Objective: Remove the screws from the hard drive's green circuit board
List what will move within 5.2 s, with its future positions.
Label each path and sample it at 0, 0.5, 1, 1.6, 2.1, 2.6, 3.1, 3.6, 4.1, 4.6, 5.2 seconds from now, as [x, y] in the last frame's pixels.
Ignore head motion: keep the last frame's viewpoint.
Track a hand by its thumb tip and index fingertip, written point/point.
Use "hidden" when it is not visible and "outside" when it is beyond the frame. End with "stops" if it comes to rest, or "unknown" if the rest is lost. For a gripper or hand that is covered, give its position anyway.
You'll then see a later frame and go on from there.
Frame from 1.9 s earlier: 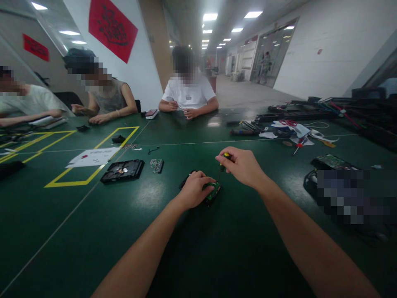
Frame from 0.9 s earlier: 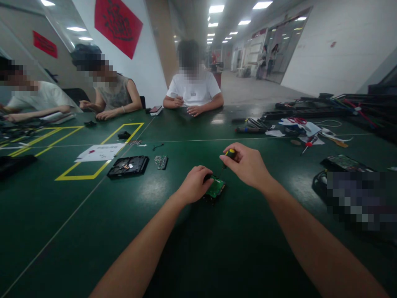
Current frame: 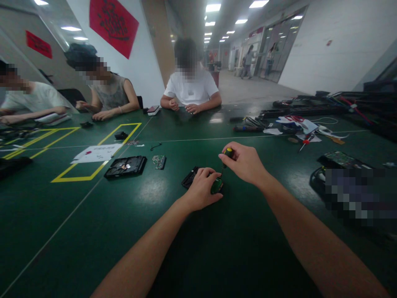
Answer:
left hand: [222, 194]/[223, 174] [221, 194]/[222, 173] [217, 198]/[214, 176] [217, 199]/[215, 181] [216, 197]/[215, 181] [216, 197]/[215, 181] [217, 197]/[216, 181] [216, 198]/[216, 180] [216, 196]/[221, 176] stops
right hand: [220, 156]/[223, 155] [219, 159]/[219, 156] [218, 160]/[215, 161] [215, 160]/[214, 161] [220, 155]/[217, 156] [220, 158]/[219, 160] [224, 153]/[217, 155] [223, 153]/[223, 153] [222, 153]/[222, 153] [220, 154]/[220, 152] [217, 151]/[216, 147]

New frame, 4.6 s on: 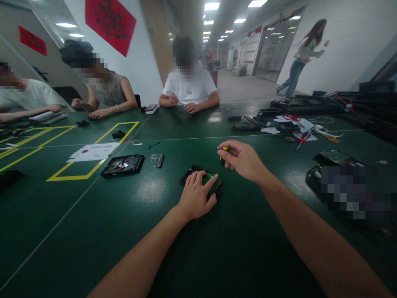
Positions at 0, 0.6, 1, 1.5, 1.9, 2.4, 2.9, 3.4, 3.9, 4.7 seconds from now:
yellow and black screwdriver: [221, 163] [220, 160] [219, 160] [220, 162] [219, 163] [219, 164] [219, 163] [220, 163] [220, 164] [209, 166]
left hand: [214, 194]/[219, 174] [214, 194]/[219, 174] [214, 194]/[219, 174] [214, 194]/[218, 175] [214, 194]/[218, 174] [214, 194]/[215, 172] [216, 195]/[212, 173] [215, 197]/[208, 174] stops
right hand: [218, 152]/[218, 150] [215, 148]/[215, 145] [215, 149]/[213, 144] [216, 149]/[214, 149] [216, 149]/[215, 151] [215, 153]/[215, 155] [217, 152]/[217, 154] [215, 155]/[216, 152] [216, 156]/[216, 153] [209, 158]/[208, 154]

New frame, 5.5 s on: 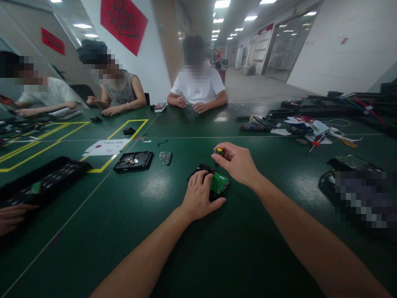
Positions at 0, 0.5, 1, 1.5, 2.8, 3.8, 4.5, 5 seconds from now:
yellow and black screwdriver: [216, 164] [217, 164] [216, 164] [215, 164] [216, 165] [230, 163] [234, 162] [246, 164]
left hand: [224, 199]/[215, 175] [223, 199]/[215, 175] [223, 199]/[216, 175] [223, 199]/[215, 175] [223, 198]/[215, 177] [214, 177]/[215, 179] stops
right hand: [213, 156]/[214, 152] [214, 155]/[214, 151] [216, 159]/[212, 151] [214, 155]/[213, 153] [214, 158]/[211, 158] [228, 156]/[230, 150] [231, 156]/[233, 149] [245, 151]/[247, 145]

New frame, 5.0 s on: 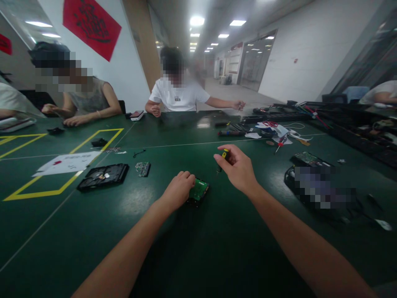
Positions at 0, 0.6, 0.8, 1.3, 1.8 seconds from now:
black hard drive with green circuit board: [192, 188] [191, 188] [190, 189] [189, 189] [196, 166]
yellow and black screwdriver: [220, 168] [240, 205] [240, 207] [227, 212] [244, 202]
left hand: [191, 184]/[194, 185] [189, 182]/[191, 185] [182, 183]/[184, 186] [184, 206]/[176, 175] [200, 173]/[186, 155]
right hand: [217, 156]/[219, 150] [228, 184]/[224, 184] [224, 188]/[219, 188] [202, 203]/[209, 177] [226, 180]/[228, 174]

